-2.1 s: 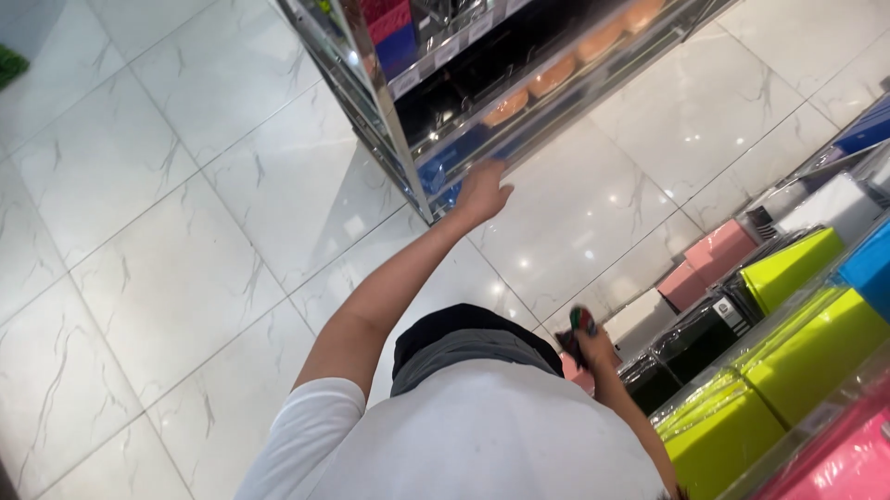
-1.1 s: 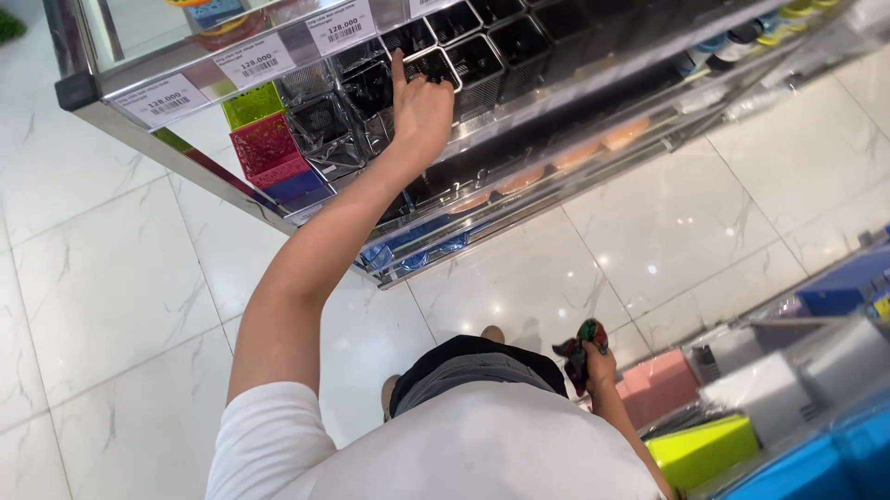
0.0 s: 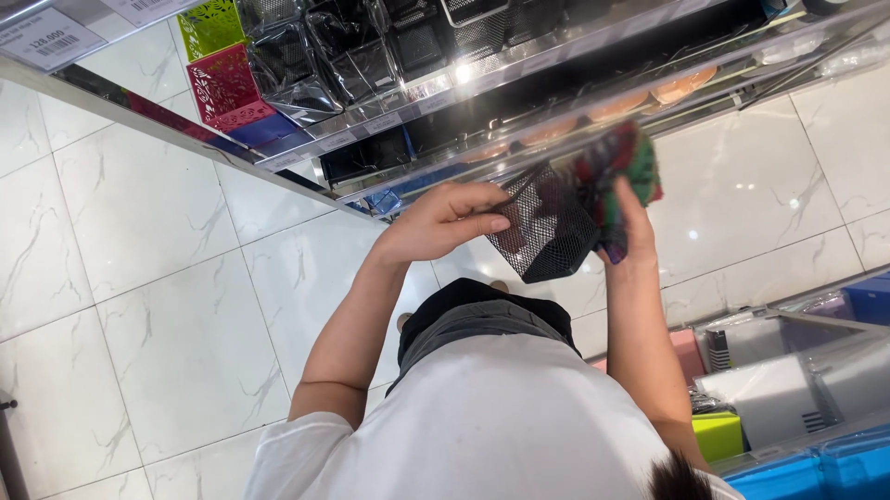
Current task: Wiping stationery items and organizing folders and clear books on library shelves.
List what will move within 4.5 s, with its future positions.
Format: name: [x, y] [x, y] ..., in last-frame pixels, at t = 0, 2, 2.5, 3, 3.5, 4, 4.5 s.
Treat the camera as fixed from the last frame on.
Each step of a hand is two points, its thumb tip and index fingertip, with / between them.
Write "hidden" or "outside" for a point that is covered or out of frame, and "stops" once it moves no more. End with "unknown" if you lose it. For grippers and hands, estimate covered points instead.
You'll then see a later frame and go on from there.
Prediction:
multicolored woven cloth: [620, 181] [601, 254] [470, 213] [606, 189] [612, 194] [606, 210] [598, 228]
black mesh pen holder: [542, 225] [226, 31] stops
burger-shaped pen holder: hidden hidden [451, 191] [483, 177] [508, 214] hidden hidden
right hand: [610, 181]/[603, 145] [625, 238]/[606, 229] [452, 226]/[517, 120] [547, 218]/[565, 178] [579, 221]/[564, 172] [586, 213]/[603, 175] [589, 225]/[605, 195]

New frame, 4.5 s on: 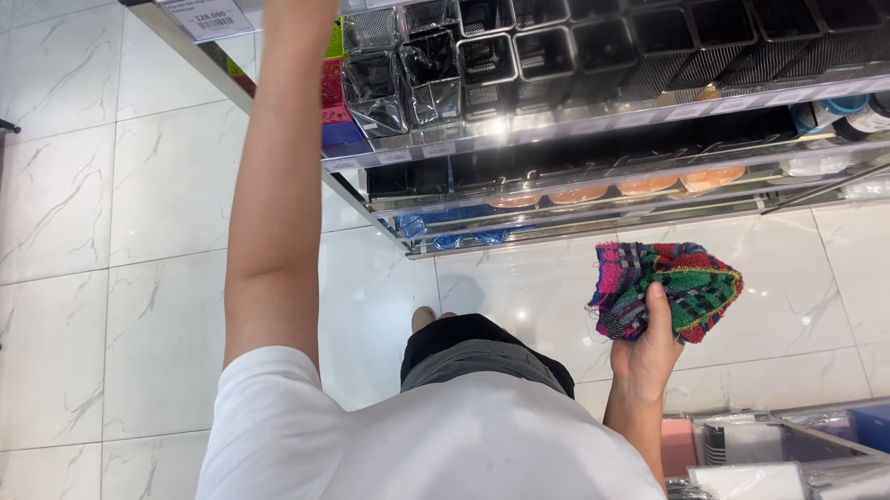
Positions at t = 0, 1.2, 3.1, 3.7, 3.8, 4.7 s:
multicolored woven cloth: [665, 290] [573, 287] [655, 336] [678, 350] [675, 343] [579, 239]
burger-shaped pen holder: hidden [553, 248] outside outside outside hidden
black mesh pen holder: [665, 44] [665, 44] [665, 44] [665, 44] outside [540, 144]
left hand: outside [553, 303]/[568, 210] outside [567, 76]/[572, 15] [567, 76]/[573, 36] [541, 224]/[555, 214]
right hand: [657, 286]/[674, 261] [535, 285]/[583, 239] [642, 329]/[672, 317] [668, 338]/[704, 330] [664, 333]/[699, 325] [547, 250]/[595, 178]

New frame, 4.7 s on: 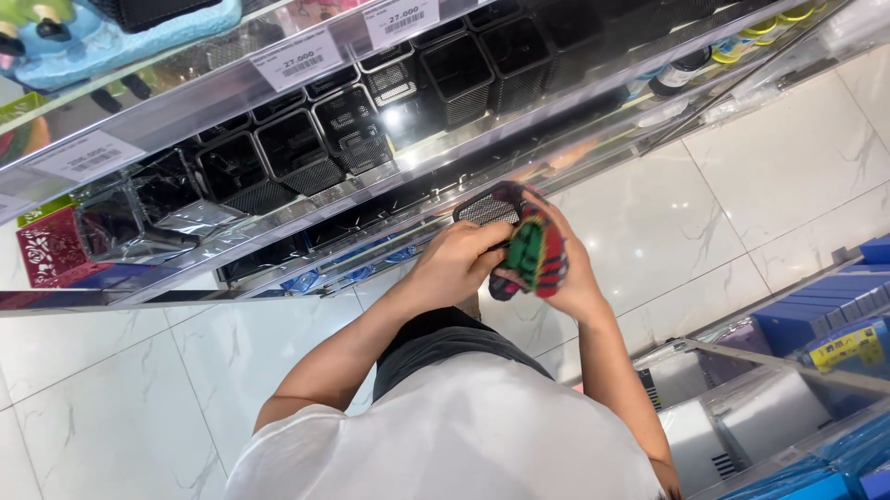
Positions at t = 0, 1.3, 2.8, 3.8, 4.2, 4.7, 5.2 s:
multicolored woven cloth: [533, 254] [591, 261] [637, 204] [646, 222] [640, 238] stops
black mesh pen holder: [489, 222] [400, 114] [394, 108] stops
black mesh pen holder: [520, 58] [520, 58] [616, 172] [540, 72] [510, 60] [519, 57] [519, 57]
black mesh pen holder: hidden [587, 34] [587, 34] [587, 34] [587, 34] [587, 34] [582, 53]
left hand: [494, 252]/[505, 240] [410, 148]/[420, 131] [604, 218]/[603, 203] [509, 132]/[525, 110] [497, 105]/[505, 90] [543, 91]/[539, 40] [550, 109]/[559, 103]
right hand: [505, 271]/[532, 194] [580, 260]/[583, 243] [606, 236]/[617, 162] [638, 215]/[637, 198] [636, 232]/[635, 219] [636, 232]/[633, 220] [635, 240]/[636, 227]

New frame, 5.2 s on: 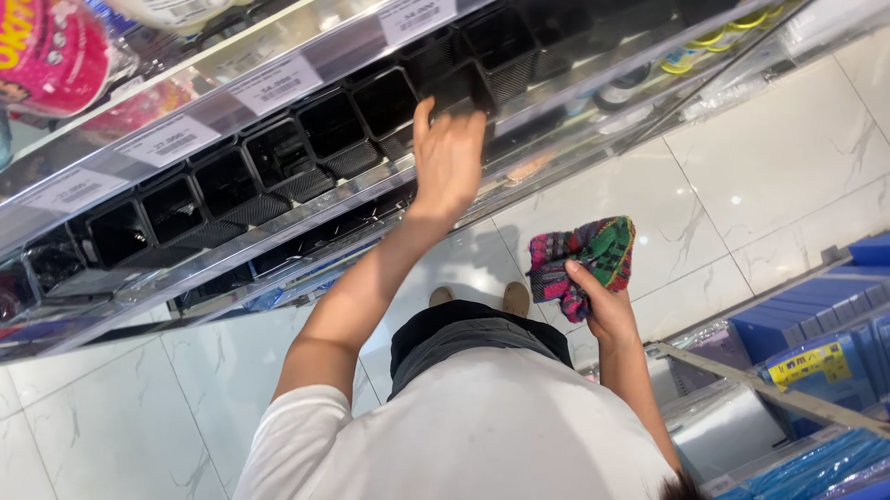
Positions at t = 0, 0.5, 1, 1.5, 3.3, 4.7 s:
multicolored woven cloth: [584, 264] [562, 266] [613, 259] [618, 248] [598, 242] [601, 240]
black mesh pen holder: [458, 100] [536, 217] [566, 272] [490, 139] [464, 78] [464, 78]
cream pen holder with red rim: [174, 11] [174, 11] [174, 11] [174, 11] hidden [541, 197]
left hand: [465, 140]/[474, 133] [535, 258]/[551, 244] [549, 277]/[559, 263] [484, 185]/[514, 165] unknown
right hand: [573, 265]/[577, 249] [525, 277]/[562, 207] [603, 292]/[564, 224] [612, 234]/[603, 220] [594, 243]/[594, 223] [613, 224]/[559, 200]

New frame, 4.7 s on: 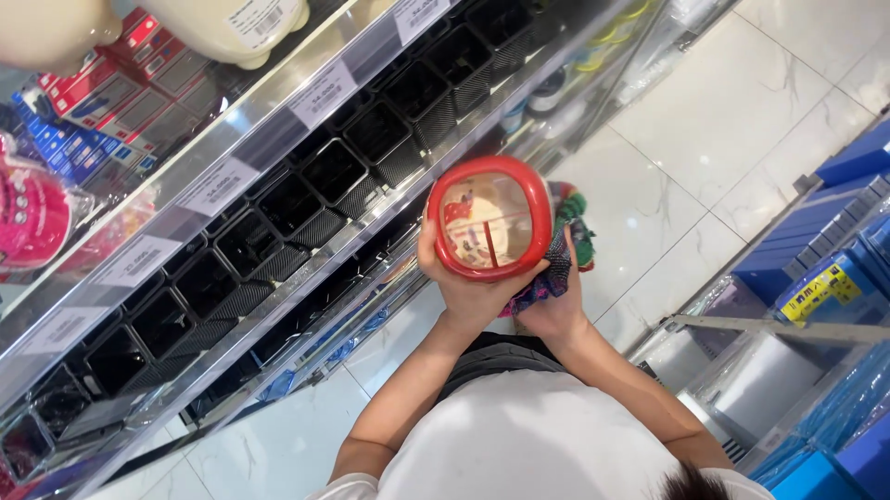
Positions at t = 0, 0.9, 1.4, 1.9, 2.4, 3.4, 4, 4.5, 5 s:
multicolored woven cloth: [562, 243] [645, 237] [596, 222] [599, 218] [557, 240] [607, 216] [593, 220] [590, 223] [603, 209]
cream pen holder with red rim: [488, 222] [536, 253] [533, 245] [480, 208] [520, 245] [103, 105] [92, 67] stops
cream pen holder with red rim: [236, 25] [236, 25] [236, 25] [236, 25] [236, 25] [236, 25] [236, 25] outside [529, 198]
left hand: [542, 263]/[434, 209] [548, 308]/[488, 199] [557, 309]/[477, 204] [515, 250]/[430, 194] [512, 281]/[515, 219] [193, 82]/outside unknown
right hand: [568, 226]/[514, 215] [599, 283]/[589, 196] [591, 224]/[559, 209] [560, 243]/[558, 221] [516, 262]/[537, 176] [600, 209]/[600, 187] [586, 212]/[585, 193] [589, 218]/[586, 200] [560, 255]/[575, 182]

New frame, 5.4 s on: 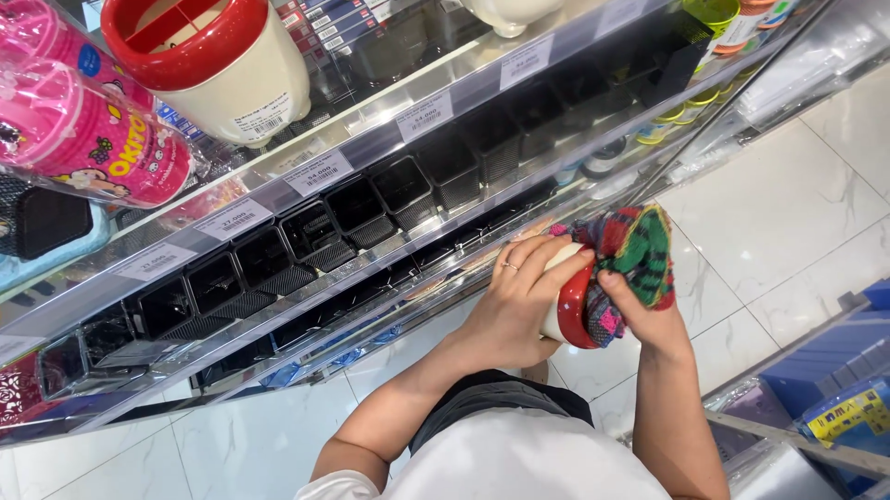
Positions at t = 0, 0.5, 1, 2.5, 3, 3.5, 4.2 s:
multicolored woven cloth: [626, 264] [661, 288] [694, 301] [623, 277] [615, 277] [627, 283] [620, 278]
cream pen holder with red rim: [573, 294] [571, 245] [585, 255] [358, 36] [344, 46] stops
cream pen holder with brown rim: [512, 12] [512, 12] [512, 12] [512, 12] hidden hidden [570, 222]
left hand: [557, 334]/[585, 255] [589, 303]/[532, 206] [601, 306]/[541, 222] [403, 35]/outside unknown
right hand: [605, 277]/[613, 237] [646, 296]/[615, 261] [665, 316]/[634, 263] [624, 265]/[613, 252] [616, 269]/[604, 253] [632, 275]/[616, 264] [585, 270]/[640, 210]

